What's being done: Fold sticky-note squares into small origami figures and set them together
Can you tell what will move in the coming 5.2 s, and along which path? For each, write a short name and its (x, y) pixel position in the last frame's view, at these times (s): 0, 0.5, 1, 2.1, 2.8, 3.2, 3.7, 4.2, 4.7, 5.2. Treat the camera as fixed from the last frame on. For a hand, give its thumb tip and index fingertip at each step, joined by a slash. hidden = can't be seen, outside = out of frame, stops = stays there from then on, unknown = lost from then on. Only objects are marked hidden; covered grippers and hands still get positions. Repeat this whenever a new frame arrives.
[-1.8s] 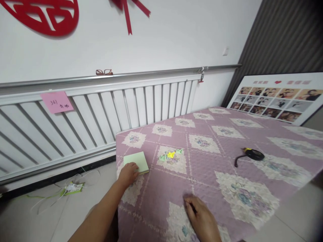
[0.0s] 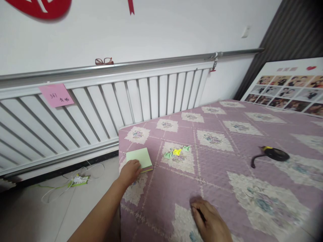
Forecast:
left hand: (141, 168)/(141, 168) (140, 165)/(140, 169) (139, 164)/(140, 167) (140, 165)/(140, 167) (141, 167)/(140, 166) (141, 166)/(141, 166) (141, 164)/(140, 167) (139, 163)/(138, 167) (138, 167)/(140, 166) (134, 168)/(139, 160)
right hand: (193, 208)/(191, 207) (183, 197)/(180, 198) (155, 170)/(152, 166) (150, 163)/(147, 160) (148, 160)/(148, 159) (149, 161)/(148, 159) (149, 161)/(147, 159) (149, 161)/(148, 159) (150, 163)/(150, 157) (153, 163)/(150, 161)

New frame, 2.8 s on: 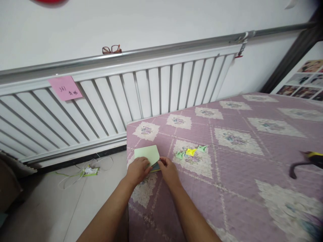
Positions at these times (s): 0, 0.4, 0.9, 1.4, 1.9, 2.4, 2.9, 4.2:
pink paper square: hidden hidden (155, 162) (155, 162) (156, 166) (157, 165) (171, 143) (149, 161)
left hand: (150, 167)/(150, 166) (150, 166)/(150, 166) (151, 164)/(150, 166) (148, 163)/(147, 167) (147, 167)/(149, 165) (143, 167)/(148, 159) (145, 169)/(150, 161) (145, 170)/(146, 173)
right hand: (159, 160)/(158, 158) (159, 161)/(158, 158) (160, 161)/(158, 158) (160, 162)/(158, 159) (160, 163)/(160, 157) (164, 163)/(161, 161) (184, 150)/(183, 150) (169, 173)/(168, 170)

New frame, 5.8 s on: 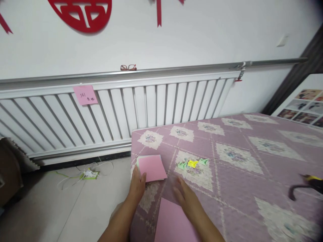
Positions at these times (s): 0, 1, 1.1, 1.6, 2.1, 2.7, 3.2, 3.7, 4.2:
pink paper square: (174, 222) (174, 222) (174, 222) (177, 236) (176, 238) outside outside outside outside
left hand: (143, 172)/(136, 165) (146, 179)/(143, 166) (148, 187)/(148, 173) outside/(168, 225) outside outside outside stops
right hand: (172, 183)/(174, 172) (162, 176)/(164, 163) (170, 186)/(171, 171) outside outside outside outside outside outside

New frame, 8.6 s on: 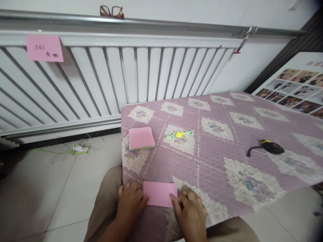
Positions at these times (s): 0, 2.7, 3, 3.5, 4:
pink paper square: (160, 194) (160, 195) (159, 195) (158, 197) (158, 212)
left hand: (144, 193)/(141, 199) (142, 206)/(143, 207) (144, 204)/(147, 200) (147, 211)/(146, 214) (144, 214)/(152, 209)
right hand: (172, 195)/(177, 203) (158, 207)/(155, 200) (159, 205)/(156, 202) (163, 209)/(157, 208) (171, 218)/(165, 219)

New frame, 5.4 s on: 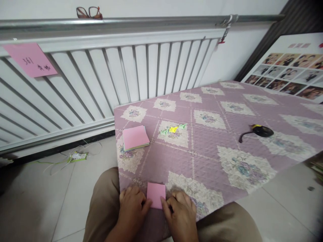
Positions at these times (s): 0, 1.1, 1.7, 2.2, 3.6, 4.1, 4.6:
pink paper square: (156, 196) (156, 196) (157, 192) (157, 193) (157, 203) (154, 209) (152, 209)
left hand: (148, 198)/(144, 204) (147, 197)/(143, 203) (160, 208)/(159, 203) (158, 212)/(158, 206) (136, 215)/(140, 202) (137, 211)/(142, 210) (133, 220)/(139, 218)
right hand: (165, 196)/(167, 206) (165, 196)/(167, 206) (167, 198)/(166, 197) (169, 218)/(159, 206) (171, 214)/(163, 211) (159, 221)/(152, 217) (154, 226)/(151, 227)

